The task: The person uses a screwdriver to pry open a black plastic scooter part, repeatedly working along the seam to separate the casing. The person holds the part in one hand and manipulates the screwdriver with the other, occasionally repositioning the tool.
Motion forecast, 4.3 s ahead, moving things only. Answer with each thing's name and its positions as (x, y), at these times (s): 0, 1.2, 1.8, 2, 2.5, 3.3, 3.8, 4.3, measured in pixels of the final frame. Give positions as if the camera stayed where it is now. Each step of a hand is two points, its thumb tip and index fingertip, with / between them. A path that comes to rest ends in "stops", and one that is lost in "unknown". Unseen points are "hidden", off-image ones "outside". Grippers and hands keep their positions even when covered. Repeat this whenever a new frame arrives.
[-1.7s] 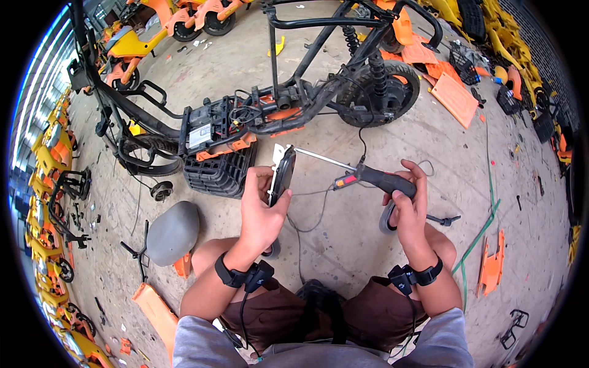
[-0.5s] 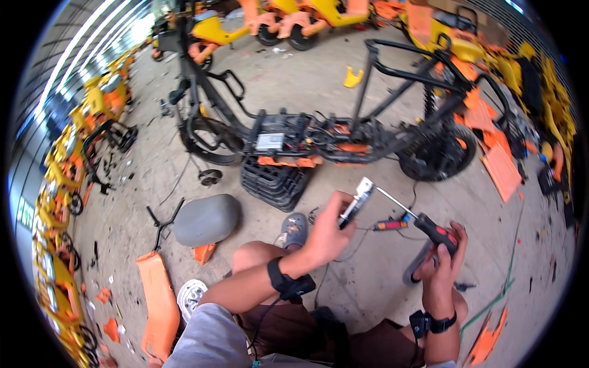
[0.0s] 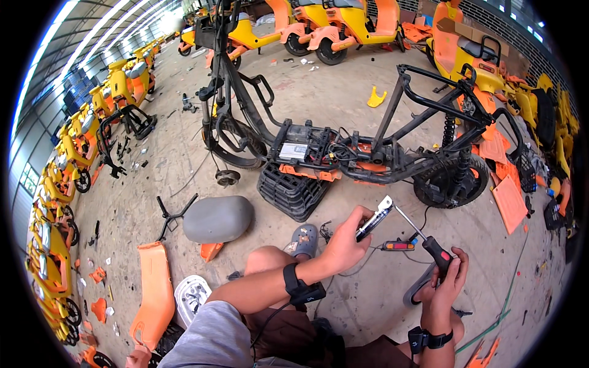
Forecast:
black oval plastic casing with metal bracket: (375, 220) (372, 219) (372, 222) (371, 224) (369, 221) (362, 212) (368, 210) (370, 209)
screwdriver with black and red handle: (428, 242) (425, 243) (426, 247) (424, 247) (423, 246) (438, 232) (376, 285) (366, 299)
left hand: (371, 236)/(370, 219) (368, 235)/(366, 218) (368, 238)/(368, 222) (366, 239)/(367, 224) (364, 238)/(364, 222) (366, 220)/(359, 202) (368, 211)/(360, 196) (372, 219)/(365, 201)
right hand: (452, 261)/(456, 249) (435, 263)/(442, 254) (437, 263)/(443, 257) (438, 258)/(436, 258) (433, 257)/(434, 256) (446, 250)/(446, 248) (376, 283)/(383, 281) (369, 296)/(375, 297)

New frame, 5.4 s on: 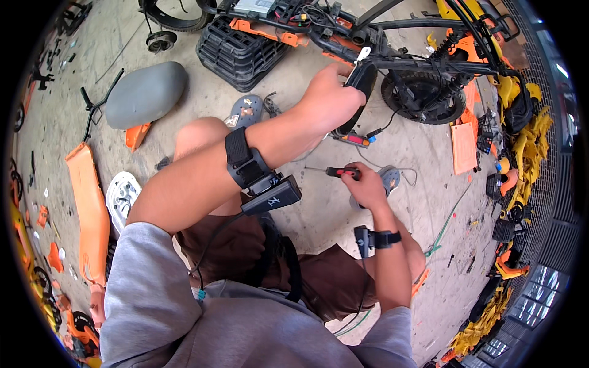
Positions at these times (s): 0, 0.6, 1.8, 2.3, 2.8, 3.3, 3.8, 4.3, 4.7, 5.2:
black oval plastic casing with metal bracket: (358, 92) (334, 74) (377, 114) (376, 114) (375, 114) (375, 114) (368, 115) (366, 115) (367, 107) (364, 108)
screwdriver with black and red handle: (332, 171) (404, 169) (397, 152) (391, 152) (393, 153) (395, 154) (410, 162) (407, 163) stops
left hand: (361, 97)/(349, 75) (334, 51)/(332, 52) (363, 70)/(385, 98) (365, 71)/(383, 97) (368, 73)/(382, 97) (373, 78)/(382, 99) (368, 92)/(372, 96) (366, 100)/(372, 98) (370, 108)/(370, 86) (358, 127)/(369, 84)
right hand: (345, 176)/(348, 169) (422, 197)/(428, 179) (396, 194)/(410, 174) (391, 196)/(406, 176) (397, 194)/(409, 173) (409, 193)/(412, 170) (427, 201)/(425, 177) (425, 201)/(423, 178) (431, 199)/(423, 176) (432, 191)/(432, 172)

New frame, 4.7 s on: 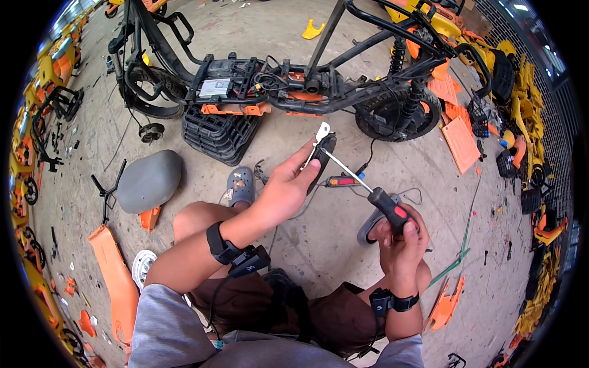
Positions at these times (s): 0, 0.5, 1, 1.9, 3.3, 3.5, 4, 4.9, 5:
black oval plastic casing with metal bracket: (318, 161) (318, 162) (317, 158) (320, 147) (311, 156) (311, 150) (318, 149) stops
left hand: (319, 162)/(318, 139) (318, 180)/(316, 138) (314, 184)/(315, 136) (322, 180)/(314, 130) (309, 170)/(310, 142) (307, 169)/(306, 141) (311, 169)/(311, 139) stops
right hand: (409, 223)/(400, 202) (411, 214)/(412, 194) (409, 214)/(411, 193) (408, 209)/(411, 192) (398, 216)/(407, 194) (397, 214)/(404, 195) (403, 212)/(411, 192) stops

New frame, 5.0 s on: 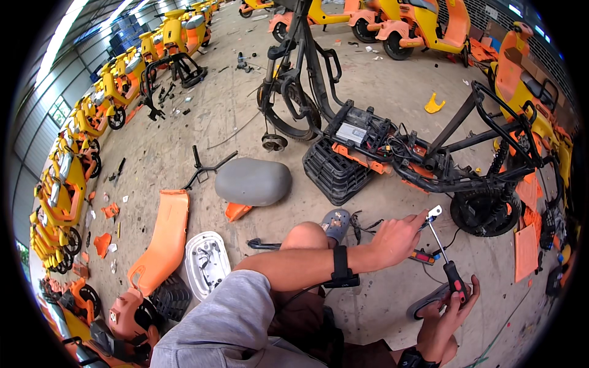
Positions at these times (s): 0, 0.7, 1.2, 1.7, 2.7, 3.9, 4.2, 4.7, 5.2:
black oval plastic casing with metal bracket: (427, 220) (427, 224) (430, 224) (419, 205) (411, 215) (411, 205) (410, 200) (407, 211) (417, 223)
screwdriver with black and red handle: (449, 266) (448, 267) (447, 270) (460, 268) (372, 298) (392, 282) (422, 282) (444, 285) (445, 280)
left hand: (415, 235)/(424, 209) (413, 237)/(422, 216) (414, 237)/(422, 217) (419, 215)/(418, 193) (413, 218)/(408, 192) (411, 209)/(405, 189) (410, 204)/(409, 191) (408, 203)/(411, 205) (416, 202)/(421, 209)
right hand: (465, 290)/(474, 279) (456, 289)/(463, 283) (463, 289)/(451, 292) (471, 290)/(460, 293) (373, 304)/(377, 297) (405, 288)/(408, 284) (445, 289)/(442, 284) (474, 296)/(467, 286) (470, 301)/(468, 285)

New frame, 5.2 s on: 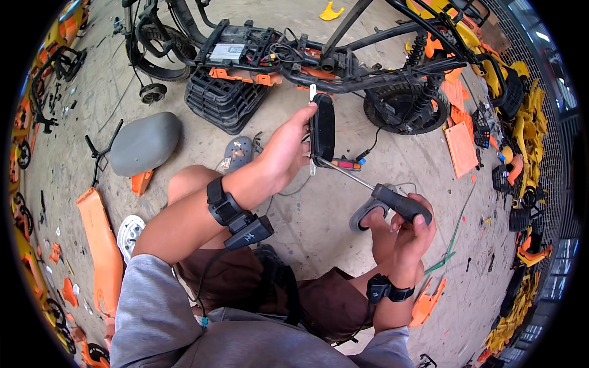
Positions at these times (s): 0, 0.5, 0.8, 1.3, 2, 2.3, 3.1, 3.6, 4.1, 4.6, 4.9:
black oval plastic casing with metal bracket: (322, 131) (320, 131) (320, 132) (320, 133) (310, 103) (311, 102) (324, 126) (327, 128) (328, 129) (326, 129) (330, 125)
screwdriver with black and red handle: (379, 192) (374, 193) (370, 194) (371, 195) (363, 196) (358, 193) (371, 189) (386, 191) (382, 192) (383, 181) (393, 190)
left hand: (312, 106)/(325, 113) (314, 108)/(327, 116) (315, 110)/(327, 119) (319, 114)/(328, 123) (307, 114)/(304, 93) (311, 109)/(302, 92) (326, 117)/(329, 120) (324, 123)/(327, 127) (327, 130)/(330, 133) (325, 127)/(328, 119) (318, 109)/(313, 92)
right hand: (421, 215)/(411, 194) (411, 221)/(407, 196) (407, 221)/(404, 197) (405, 228)/(407, 200) (367, 244)/(379, 232) (366, 239)/(374, 229) (380, 238)/(396, 215) (403, 238)/(413, 212) (407, 234)/(411, 207) (420, 211)/(408, 193) (433, 223)/(420, 201)

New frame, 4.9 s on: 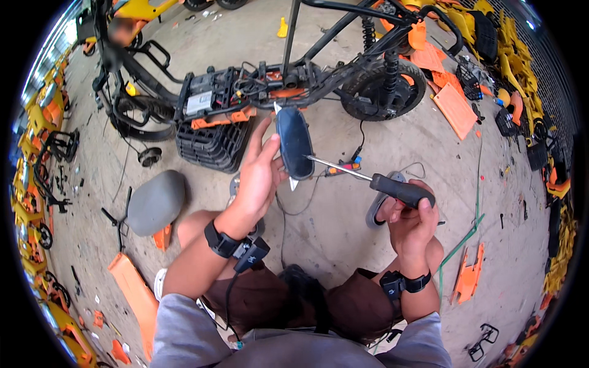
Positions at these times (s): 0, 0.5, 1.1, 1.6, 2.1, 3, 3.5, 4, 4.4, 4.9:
black oval plastic casing with metal bracket: (294, 143) (301, 145) (302, 145) (303, 152) (312, 177) stops
screwdriver with black and red handle: (375, 181) (359, 202) (353, 202) (352, 193) (352, 195) (350, 190) stops
left hand: (274, 134)/(272, 118) (279, 133)/(289, 126) (284, 136)/(292, 129) (287, 136)/(303, 133) (306, 149)/(323, 157) (305, 148)/(321, 162) (304, 146)/(318, 163) (304, 148)/(319, 158) stops
right hand: (425, 199)/(408, 182) (399, 231)/(401, 204) (387, 233)/(396, 205) (393, 219)/(425, 176) (406, 210)/(426, 162) (400, 202)/(415, 171) (401, 204)/(419, 171) (401, 206)/(415, 175) (400, 202)/(412, 173) (395, 202)/(413, 173)

